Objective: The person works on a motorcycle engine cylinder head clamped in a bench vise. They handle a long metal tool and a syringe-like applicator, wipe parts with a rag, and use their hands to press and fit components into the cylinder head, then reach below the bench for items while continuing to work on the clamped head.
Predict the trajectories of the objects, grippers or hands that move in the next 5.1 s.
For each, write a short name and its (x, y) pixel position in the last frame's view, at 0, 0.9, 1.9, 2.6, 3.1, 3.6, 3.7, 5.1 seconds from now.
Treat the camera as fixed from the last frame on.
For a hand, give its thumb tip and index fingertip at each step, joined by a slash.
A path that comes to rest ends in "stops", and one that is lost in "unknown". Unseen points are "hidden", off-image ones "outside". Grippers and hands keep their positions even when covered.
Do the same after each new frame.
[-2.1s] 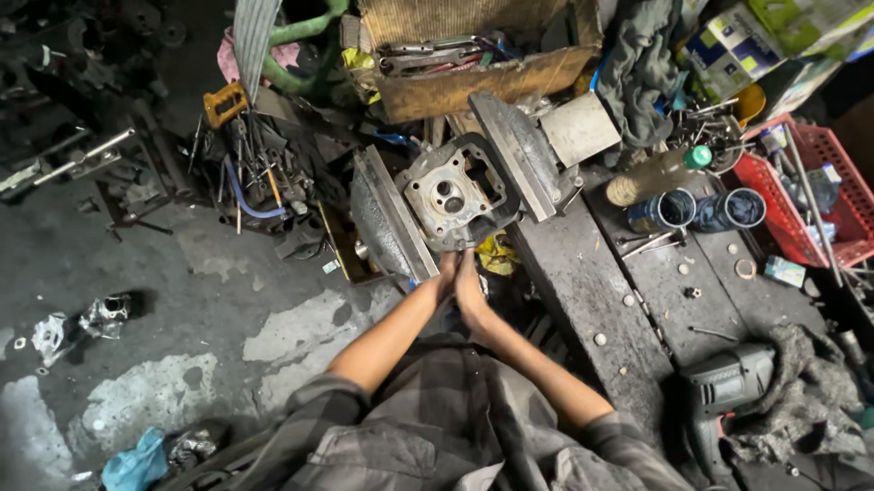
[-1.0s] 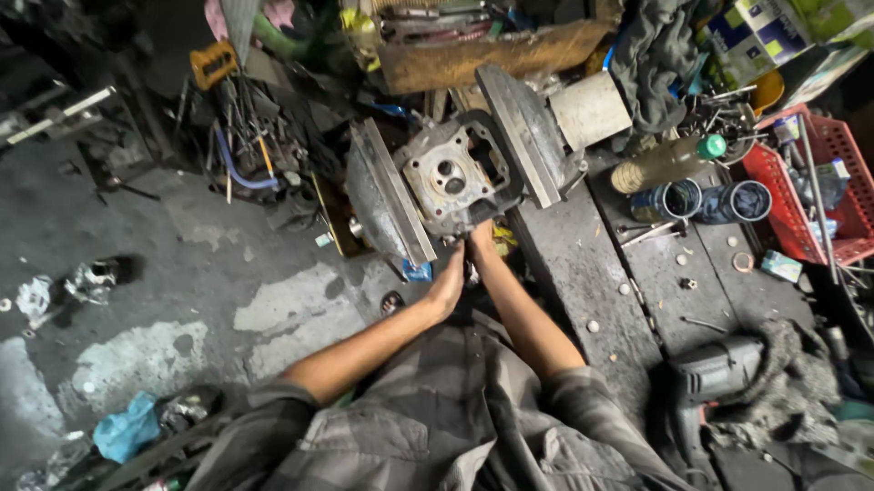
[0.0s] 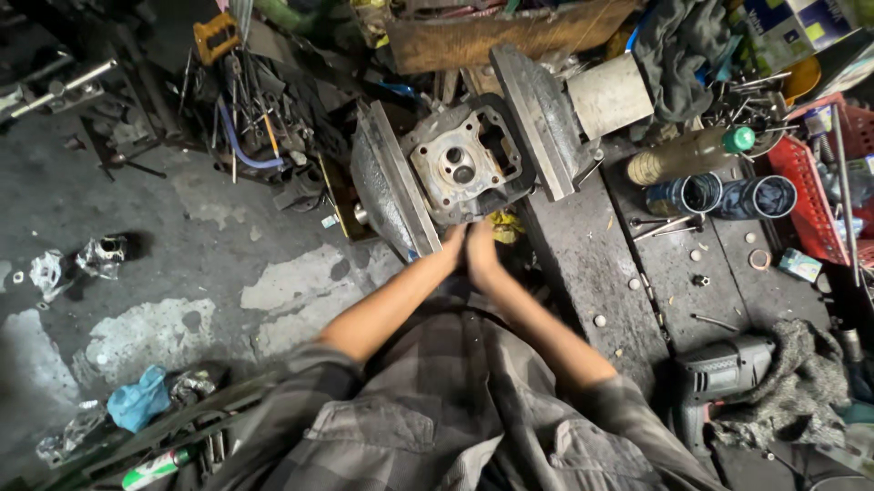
engine valve with round dark head: (463, 175) (460, 172) (452, 178) (414, 166) (419, 171) (418, 170) (419, 171) (435, 167)
left hand: (470, 209)/(481, 213) (460, 196)/(466, 203) (459, 208)/(459, 221) (458, 225)/(462, 221) (457, 222)/(459, 226) (460, 224)/(465, 227) (463, 225)/(468, 227) (467, 224)/(475, 223)
right hand: (480, 187)/(467, 179) (482, 196)/(466, 190) (472, 193)/(456, 190) (737, 227)/(746, 215) (732, 196)/(750, 191) (734, 200)/(757, 196) (735, 202)/(769, 195) (725, 260)/(691, 200)

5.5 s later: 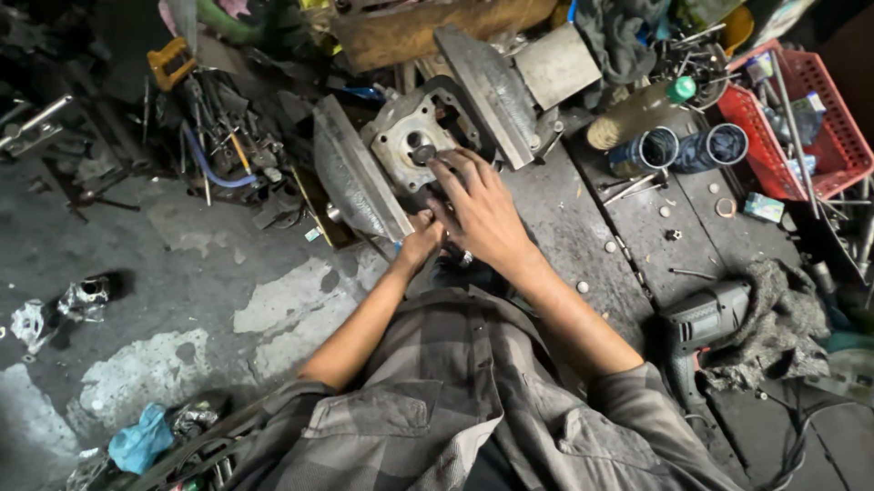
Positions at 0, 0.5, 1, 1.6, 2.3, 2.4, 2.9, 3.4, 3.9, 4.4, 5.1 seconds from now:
engine valve with round dark head: (425, 154) (432, 153) (434, 154) (434, 165) (438, 172) stops
thin dark valve lapping tool: (440, 225) (443, 234) (445, 230) (448, 232) (452, 235) (452, 235) (452, 236) (452, 237) (455, 233) stops
left hand: (451, 213)/(460, 213) (460, 214)/(466, 201) (451, 203)/(460, 212) (443, 179)/(455, 181) (438, 201)/(443, 201) (435, 196)/(441, 197) (439, 198)/(444, 198) (440, 203)/(446, 202) (439, 204)/(444, 207) (440, 200)/(444, 201) (446, 204)/(451, 202)
right hand: (433, 207)/(433, 164) (437, 188)/(434, 142) (450, 187)/(454, 146) (452, 187)/(447, 179) (449, 180)/(440, 174) (454, 184)/(443, 178) (455, 187)/(439, 185) (453, 184)/(438, 183) (448, 190)/(439, 191) (452, 186)/(449, 184) (446, 183)/(440, 182)

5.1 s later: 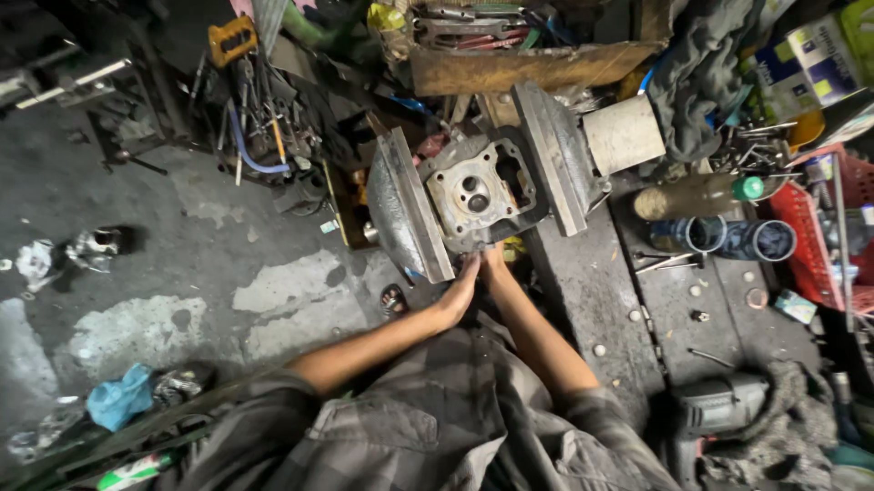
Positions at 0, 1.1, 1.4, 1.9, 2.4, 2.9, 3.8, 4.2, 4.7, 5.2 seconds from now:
engine valve with round dark head: (478, 203) (479, 197) (478, 193) (475, 196) (474, 200) (473, 200) (470, 202) (470, 203) (467, 195) (466, 181)
left hand: (475, 234)/(478, 231) (479, 224)/(483, 222) (474, 221)/(481, 222) (482, 233)/(491, 238) (469, 225)/(474, 227) (469, 228)/(476, 228) (468, 234)/(475, 229) (468, 233)/(475, 233) (464, 226)/(475, 228) (472, 214)/(494, 223)
right hand: (480, 215)/(472, 210) (487, 228)/(462, 227) (485, 226)/(468, 223) (487, 225)/(458, 234) (485, 229)/(461, 229) (480, 220)/(465, 217) (479, 221)/(462, 220) (487, 213)/(467, 210) (476, 209)/(471, 199) (493, 212)/(487, 202)

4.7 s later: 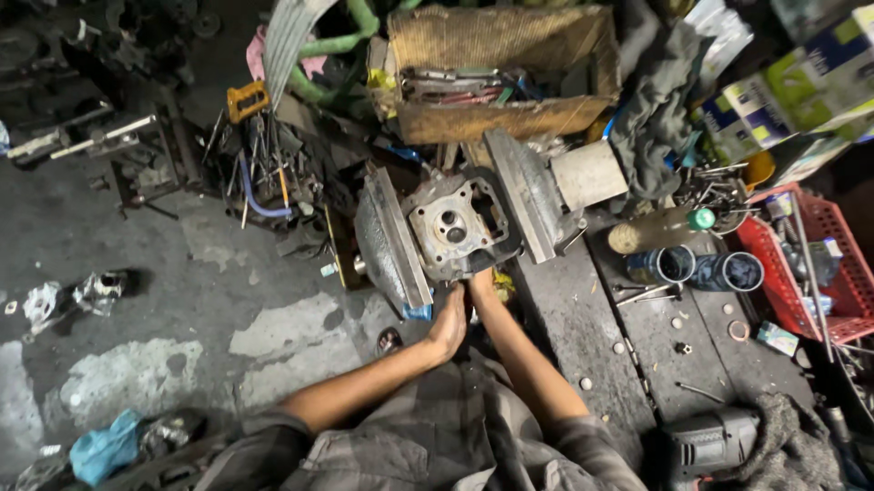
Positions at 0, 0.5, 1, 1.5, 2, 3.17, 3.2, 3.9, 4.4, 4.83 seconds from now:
left hand: (454, 264)/(466, 267) (462, 253)/(484, 262) (469, 254)/(482, 256) (463, 250)/(473, 253) (465, 256)/(474, 258) (466, 253)/(483, 261) (466, 254)/(482, 262) (459, 263)/(471, 263) stops
right hand: (464, 247)/(461, 239) (480, 249)/(476, 241) (476, 253)/(475, 246) (476, 249)/(462, 245) (474, 237)/(464, 229) (473, 253)/(463, 248) (472, 253)/(459, 250) (476, 250)/(458, 245) (471, 261)/(448, 262) (470, 260)/(454, 260)

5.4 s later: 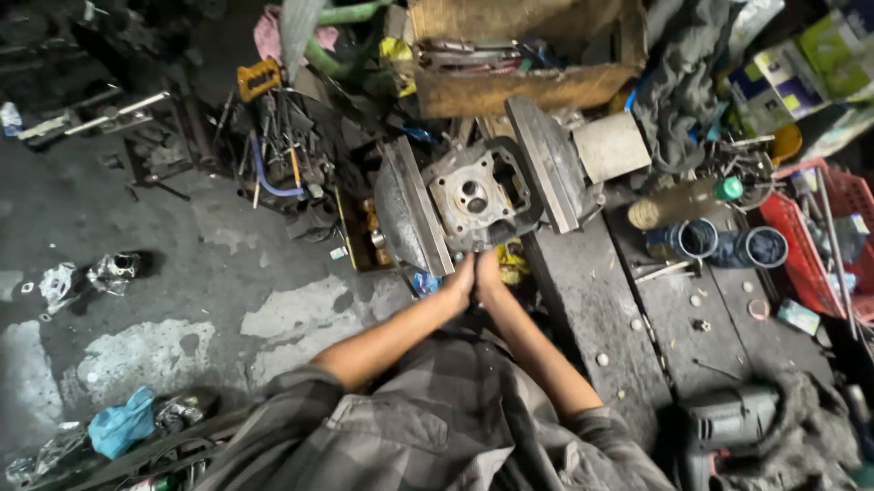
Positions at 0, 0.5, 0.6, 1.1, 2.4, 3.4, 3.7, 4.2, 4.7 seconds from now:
engine valve with round dark head: (477, 205) (477, 203) (476, 204) (474, 211) (453, 217) (435, 211) stops
left hand: (474, 239)/(486, 248) (475, 238)/(481, 243) (471, 237)/(483, 248) (479, 237)/(486, 245) (462, 241)/(473, 247) (460, 238)/(477, 244) (463, 237)/(478, 245) (457, 247)/(473, 255) (457, 244)/(474, 250)
right hand: (489, 228)/(469, 230) (485, 218)/(472, 215) (491, 224)/(477, 217) (482, 234)/(463, 238) (483, 239)/(467, 234) (476, 228)/(475, 217) (476, 233)/(473, 221) (467, 236)/(464, 229) (471, 229)/(473, 219)

